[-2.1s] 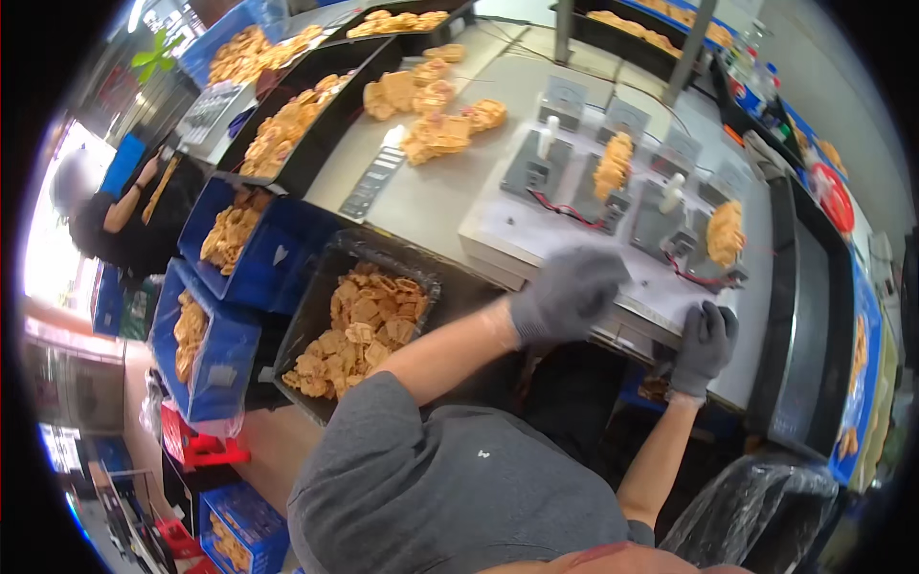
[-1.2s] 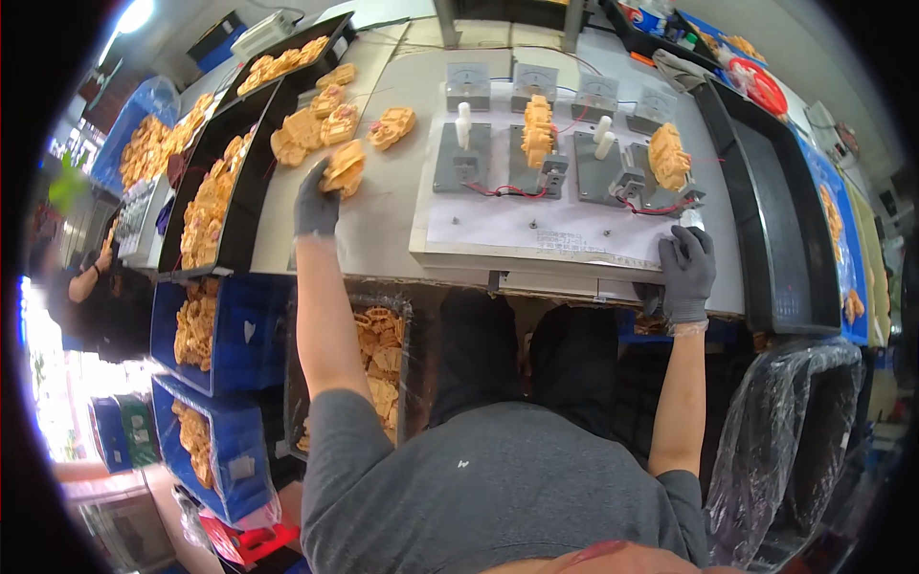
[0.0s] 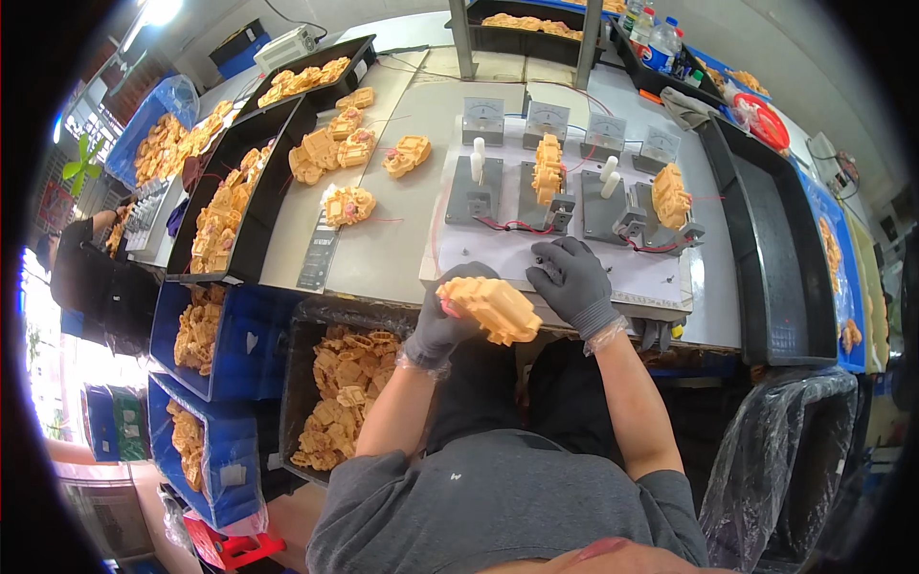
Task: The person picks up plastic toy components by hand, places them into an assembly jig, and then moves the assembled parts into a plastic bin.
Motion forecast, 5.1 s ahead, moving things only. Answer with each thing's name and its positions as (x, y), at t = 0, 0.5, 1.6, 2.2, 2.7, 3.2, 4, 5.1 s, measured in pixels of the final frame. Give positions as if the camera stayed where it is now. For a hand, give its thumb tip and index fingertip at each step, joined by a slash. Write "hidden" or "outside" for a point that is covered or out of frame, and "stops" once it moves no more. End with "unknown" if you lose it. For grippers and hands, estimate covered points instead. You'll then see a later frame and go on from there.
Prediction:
tan plastic toy car body: (547, 168) (547, 168) (558, 162) (778, 308) (774, 337) stops
tan plastic toy car body: (490, 309) (566, 329) (556, 283) (559, 245) (559, 137) (545, 169) stops
tan plastic toy car body: (347, 207) (347, 207) (347, 207) (347, 207) (347, 207) (347, 207) (347, 207) (338, 238)
left hand: (475, 320)/(476, 280) (568, 347)/(572, 308) (535, 290)/(550, 259) (553, 271)/(548, 225) (565, 146)/(562, 123) (554, 209)/(546, 178) (501, 250)/(494, 235) (355, 248)/(326, 241)
right hand: (534, 274)/(539, 251) (544, 270)/(551, 240) (554, 185)/(569, 151) (784, 289)/(795, 279) (549, 251)/(562, 207) (540, 260)/(555, 237) (672, 269)/(677, 275) (667, 271)/(669, 280)

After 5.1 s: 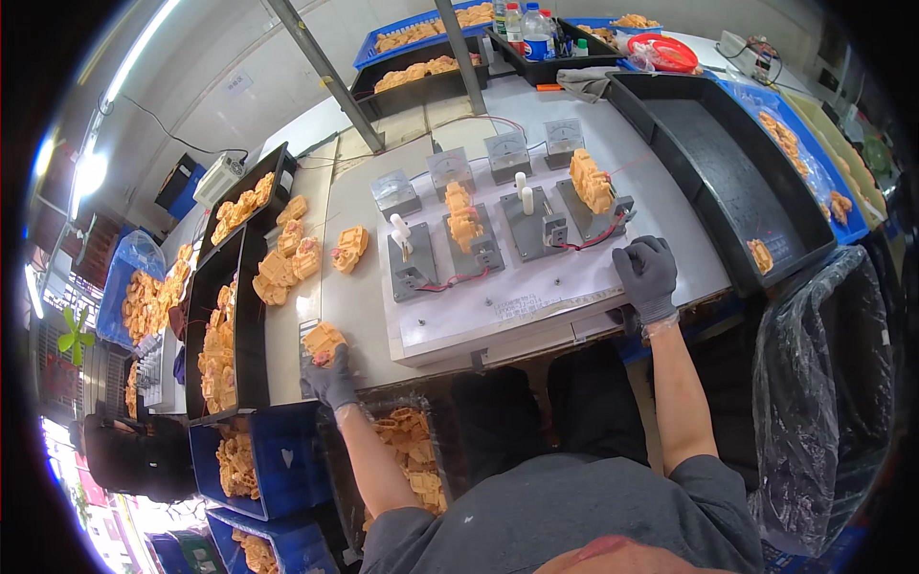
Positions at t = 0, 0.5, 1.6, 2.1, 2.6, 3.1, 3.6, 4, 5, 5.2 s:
tan plastic toy car body: (590, 181) (590, 181) (590, 181) (664, 113) (732, 208) stops
tan plastic toy car body: (324, 343) (333, 305) (654, 270) (643, 274) (614, 193) (601, 187) (591, 181) stops
tan plastic toy car body: (350, 248) (350, 248) (350, 248) (350, 248) (350, 248) (350, 248) (350, 248) (350, 248) (372, 273) (341, 295)
left hand: (342, 347)/(315, 349) (356, 324)/(324, 317) (644, 289)/(642, 260) (637, 294)/(636, 262) (615, 194)/(586, 173) (614, 173)/(586, 154) (579, 311)/(572, 293) (538, 333)/(535, 329) (372, 283)/(351, 286) (342, 308)/(336, 303)
right hand: (620, 252)/(627, 259) (619, 251)/(626, 257) (634, 213)/(629, 205) (668, 140)/(677, 95) (654, 211)/(656, 183) (610, 237)/(617, 221) (620, 263)/(624, 236) (522, 302)/(517, 289) (494, 309)/(496, 296) (493, 306)/(495, 290)

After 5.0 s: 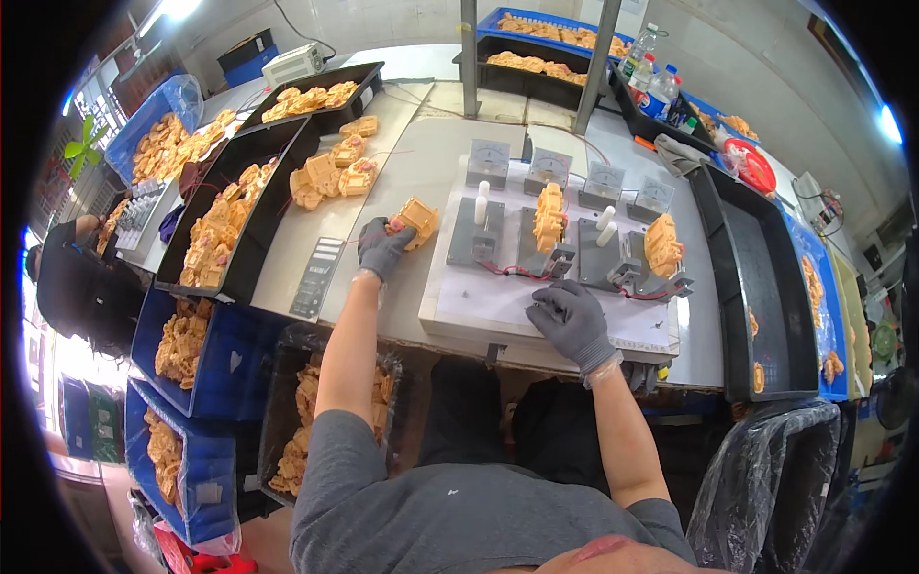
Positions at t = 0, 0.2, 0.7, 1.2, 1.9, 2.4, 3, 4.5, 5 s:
tan plastic toy car body: (549, 217) (549, 217) (549, 217) (549, 217) (556, 192) (763, 331) (757, 348) stops
tan plastic toy car body: (414, 222) (383, 229) (555, 346) (565, 315) (536, 316) (542, 282) (558, 190) (549, 216) (549, 216)
left hand: (411, 232)/(386, 225) (381, 241)/(372, 233) (547, 359)/(549, 323) (560, 330)/(555, 295) (533, 319)/(541, 288) (539, 296)/(526, 253) (569, 196)/(565, 174) (429, 205)/(418, 191) (388, 136)/(373, 118)
right hand: (534, 312)/(541, 301) (535, 310)/(542, 295) (547, 314)/(546, 288) (553, 319)/(554, 291) (537, 213)/(547, 175) (761, 328)/(771, 319) (542, 298)/(557, 254) (669, 324)/(675, 325) (675, 334)/(683, 318)

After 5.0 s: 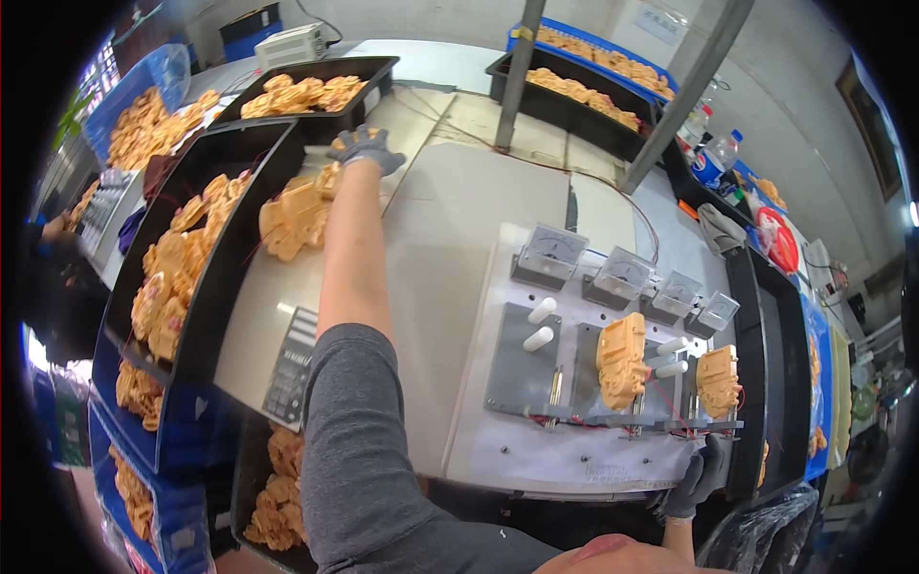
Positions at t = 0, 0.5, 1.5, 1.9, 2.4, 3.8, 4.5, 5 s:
tan plastic toy car body: (718, 380) (718, 380) (718, 380) (718, 380) (718, 380) (766, 421) (786, 442) (786, 442)
tan plastic toy car body: (359, 228) (359, 228) (372, 329) (372, 324) (376, 393) (699, 447) (733, 334) (722, 379)
tan plastic toy car body: (372, 151) (380, 157) (412, 283) stops
left hand: (400, 160)/(383, 132) (394, 192)/(384, 162) (369, 345)/(357, 332) (383, 343)/(362, 335) (410, 441)/(385, 393) (697, 468)/(701, 438) (740, 365)/(738, 336) (730, 461)/(754, 438)
right hand: (702, 458)/(711, 439) (704, 460)/(713, 438) (697, 444)/(707, 427) (696, 447)/(705, 432) (713, 443)/(719, 426) (764, 416)/(771, 405) (695, 430)/(718, 413) (681, 445)/(702, 426)

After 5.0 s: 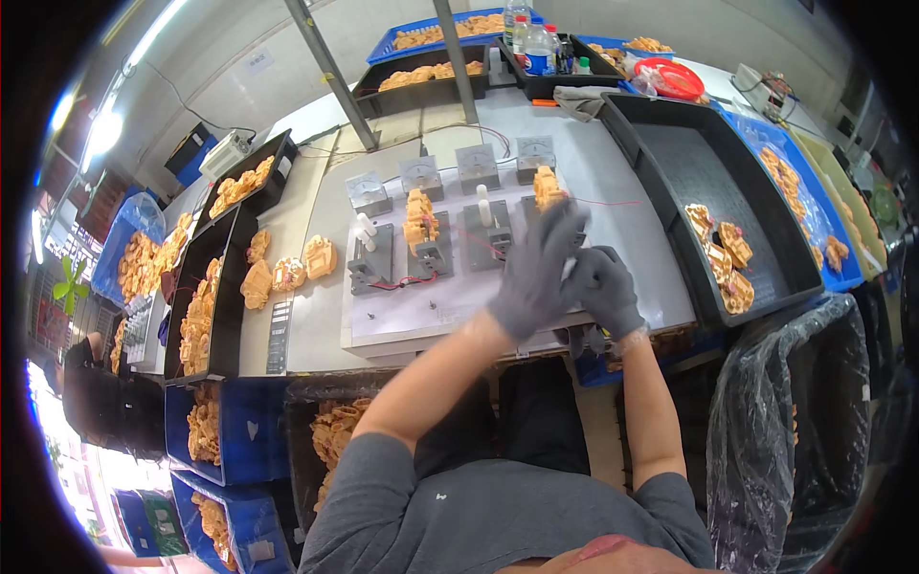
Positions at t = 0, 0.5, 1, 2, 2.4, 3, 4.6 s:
tan plastic toy car body: (419, 221) (419, 221) (419, 221) (419, 221) (419, 221) (419, 221) (722, 230)
tan plastic toy car body: (319, 257) (319, 257) (319, 257) (304, 317) (287, 332) (355, 324) (427, 296)
left hand: (584, 256)/(579, 216) (413, 321)/(407, 314) (352, 269)/(344, 258) (346, 311)/(326, 298) (259, 342)/(268, 329) (351, 347)/(361, 312) (431, 309)/(415, 281)
right hand: (568, 277)/(579, 250) (468, 305)/(467, 295) (445, 305)/(446, 297) (449, 300)/(450, 288) (467, 286)/(458, 276) (467, 289)/(463, 276) (727, 219)/(749, 203)

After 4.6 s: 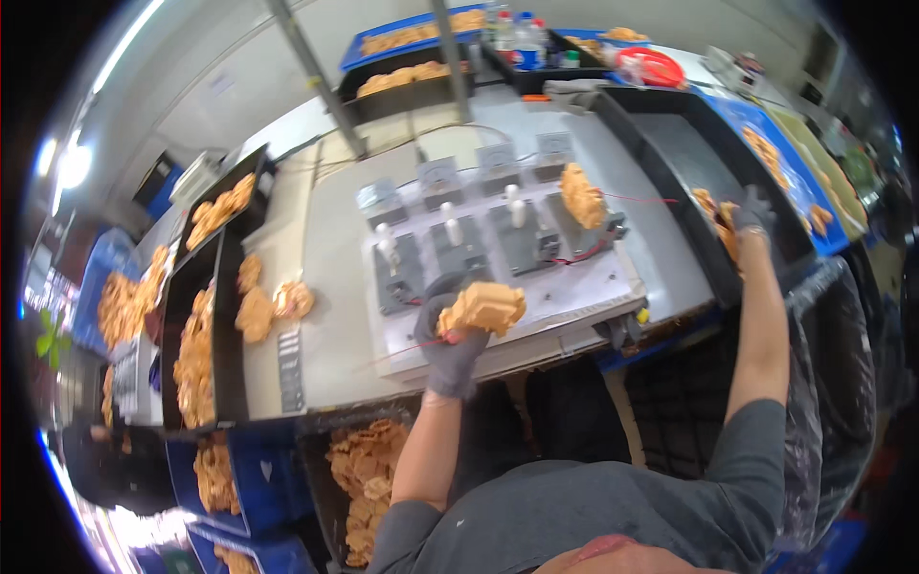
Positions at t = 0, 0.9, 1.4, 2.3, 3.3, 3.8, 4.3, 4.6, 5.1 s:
tan plastic toy car body: (482, 310) (447, 206) (455, 228) stops
left hand: (484, 322)/(465, 294) (489, 233)/(459, 208) (466, 293)/(449, 289) (474, 296)/(457, 291) (468, 301)/(458, 295) (454, 297)/(451, 295) stops
right hand: (731, 204)/(750, 187) (488, 317)/(480, 279) (521, 299)/(519, 279) (623, 263)/(629, 261) (617, 274)/(620, 258) (488, 323)/(489, 298) (480, 323)/(485, 309) (483, 324)/(487, 313) (486, 316)/(489, 292)

